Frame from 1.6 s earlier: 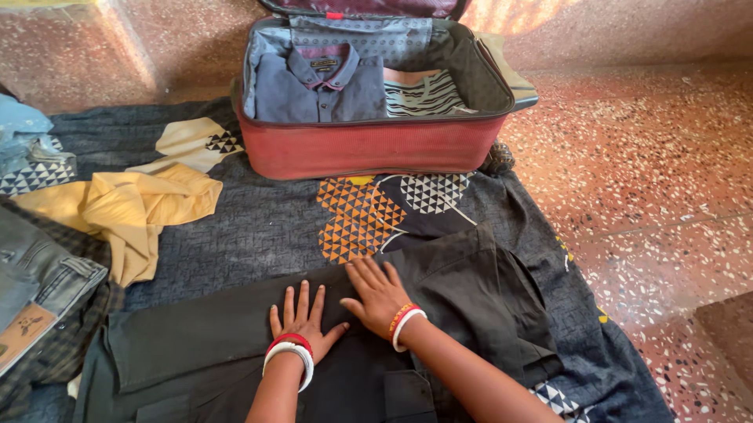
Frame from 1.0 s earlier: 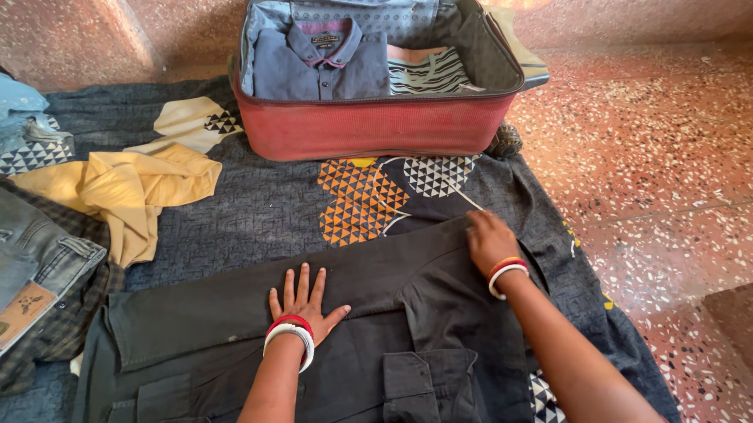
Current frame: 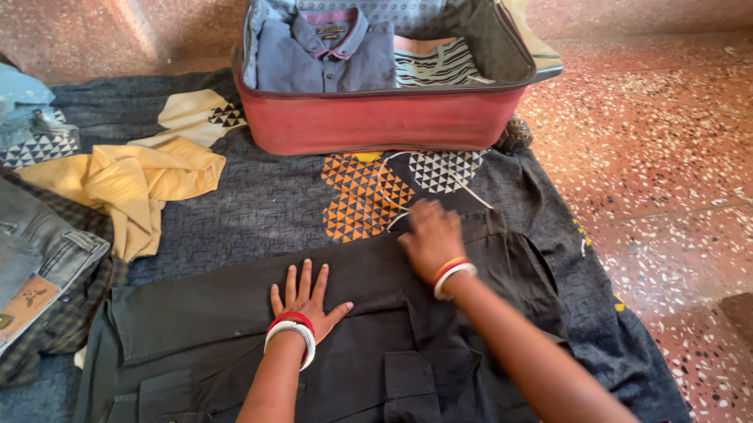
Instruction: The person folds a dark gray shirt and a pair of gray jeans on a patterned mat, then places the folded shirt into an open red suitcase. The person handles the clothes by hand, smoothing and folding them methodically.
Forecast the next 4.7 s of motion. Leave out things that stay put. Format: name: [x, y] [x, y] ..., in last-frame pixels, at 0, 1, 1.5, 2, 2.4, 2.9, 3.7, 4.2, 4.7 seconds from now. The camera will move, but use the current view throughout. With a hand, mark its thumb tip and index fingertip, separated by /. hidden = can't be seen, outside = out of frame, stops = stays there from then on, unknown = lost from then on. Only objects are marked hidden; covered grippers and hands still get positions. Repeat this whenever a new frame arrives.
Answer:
dark gray button-up shirt: [341, 329] [340, 338] [311, 369] outside outside outside outside [268, 419] [268, 421]
left hand: [350, 305]/[324, 263] [341, 326]/[325, 295] [305, 353]/[297, 313] [199, 382]/[203, 347] [160, 388]/[174, 346] [127, 384]/[152, 352] [183, 398]/[144, 332] [236, 414]/[140, 337] [146, 389]/[138, 383]
right hand: [405, 239]/[414, 210] [424, 301]/[432, 291] [381, 366]/[378, 346] [198, 410]/[197, 380] [238, 366]/[234, 320] [239, 421]/[244, 330] [289, 312]/[291, 276] [318, 299]/[310, 269] [290, 344]/[297, 301]

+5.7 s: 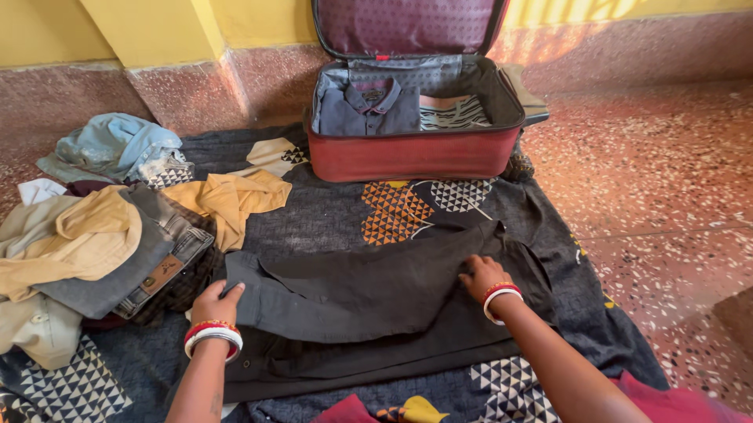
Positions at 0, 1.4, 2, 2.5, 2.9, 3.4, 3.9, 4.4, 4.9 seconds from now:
dark gray button-up shirt: [376, 311] [376, 307] [371, 303] stops
left hand: [242, 285]/[232, 284] [233, 273]/[230, 267] [230, 286]/[219, 279] [303, 289]/[287, 270] [419, 324]/[419, 282] [429, 318]/[419, 285] [354, 283]/[335, 260] [345, 285]/[326, 262] [303, 284]/[283, 262]
right hand: [461, 277]/[469, 260] [426, 267]/[427, 241] [442, 249]/[449, 238] [450, 243]/[451, 225] [486, 228]/[485, 215] [459, 234]/[467, 216] [473, 238]/[490, 221] [366, 280]/[376, 257] [371, 281]/[376, 258]

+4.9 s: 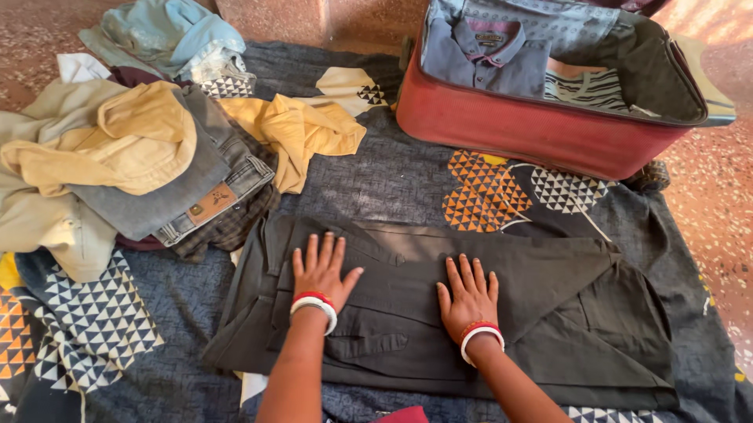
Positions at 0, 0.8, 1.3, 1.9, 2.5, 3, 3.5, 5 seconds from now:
dark gray button-up shirt: [429, 315] [431, 313] [431, 310] [434, 307] [437, 314] [441, 313] [470, 318] [510, 325]
left hand: [359, 269]/[340, 236] [285, 227]/[269, 207] [278, 227]/[269, 211] [341, 256]/[326, 226] [266, 287]/[237, 277] [279, 274]/[266, 261] [284, 247]/[285, 252] [383, 321]/[368, 283]
right hand: [441, 286]/[452, 259] [407, 281]/[417, 253] [411, 277]/[419, 251] [411, 276]/[419, 251] [371, 284]/[371, 275] [272, 293]/[300, 261] [325, 278]/[326, 251] [483, 310]/[490, 297]

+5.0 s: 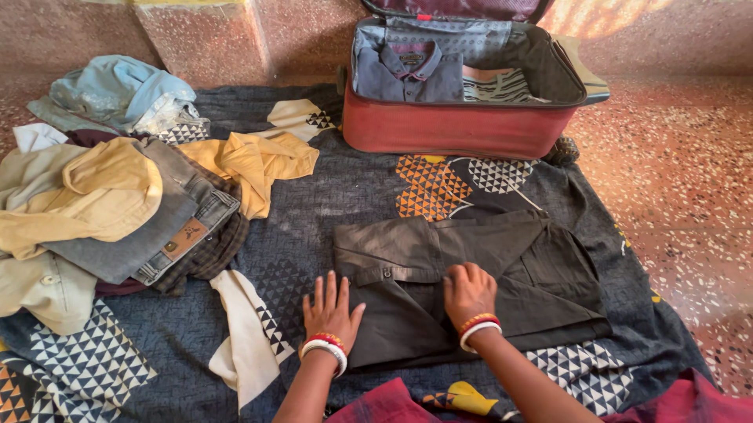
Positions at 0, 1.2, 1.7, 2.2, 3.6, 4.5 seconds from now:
left hand: [362, 307]/[344, 277] [385, 315]/[359, 280] [386, 313]/[359, 278] [383, 307]/[362, 288] [371, 275]/[337, 256] [374, 276]/[351, 247]
right hand: [445, 280]/[449, 268] [414, 279]/[421, 256] [436, 252]/[426, 246] [416, 279]/[411, 261] [341, 228]/[347, 224] [381, 220]/[387, 216]

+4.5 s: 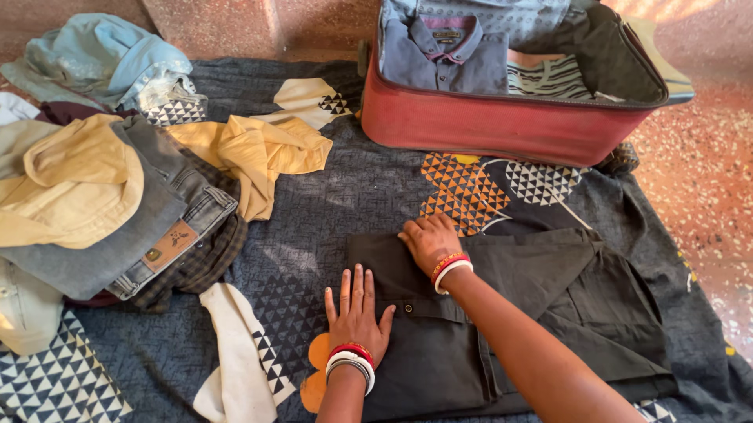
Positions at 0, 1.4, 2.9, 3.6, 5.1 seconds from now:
dark gray button-up shirt: [506, 320] [497, 323] [594, 337] [576, 329] [579, 322]
left hand: [392, 304]/[366, 268] [388, 307]/[357, 270] [585, 283]/[576, 264] [520, 332]/[486, 290] [561, 282]/[520, 245]
right hand: [402, 235]/[408, 230] [402, 309]/[417, 273] [588, 267]/[551, 266] [596, 291]/[605, 266] [572, 287]/[585, 255]

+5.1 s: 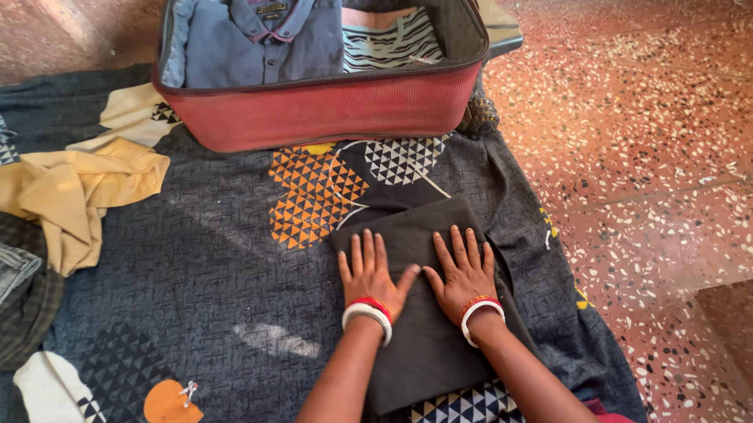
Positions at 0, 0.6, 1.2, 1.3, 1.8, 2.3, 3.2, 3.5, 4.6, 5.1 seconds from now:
dark gray button-up shirt: [433, 305] [428, 304] [422, 304] [423, 305] [429, 309] [425, 303] [450, 310] [421, 323] [276, 330] [270, 320]
left hand: [413, 267]/[374, 235] [351, 242]/[345, 214] [396, 272]/[370, 240] [397, 296]/[370, 264] [402, 349]/[373, 306] [366, 317]/[330, 303] [406, 350]/[398, 325] [368, 313]/[370, 286] [274, 366]/[253, 325] [278, 353]/[261, 299]
right hand: [425, 269]/[438, 233] [426, 268]/[438, 232] [425, 268]/[436, 231] [426, 269]/[436, 232] [411, 292]/[425, 254] [409, 287]/[411, 253] [391, 278]/[385, 279] [420, 232]/[405, 228] [297, 352]/[303, 312] [290, 343]/[286, 302]

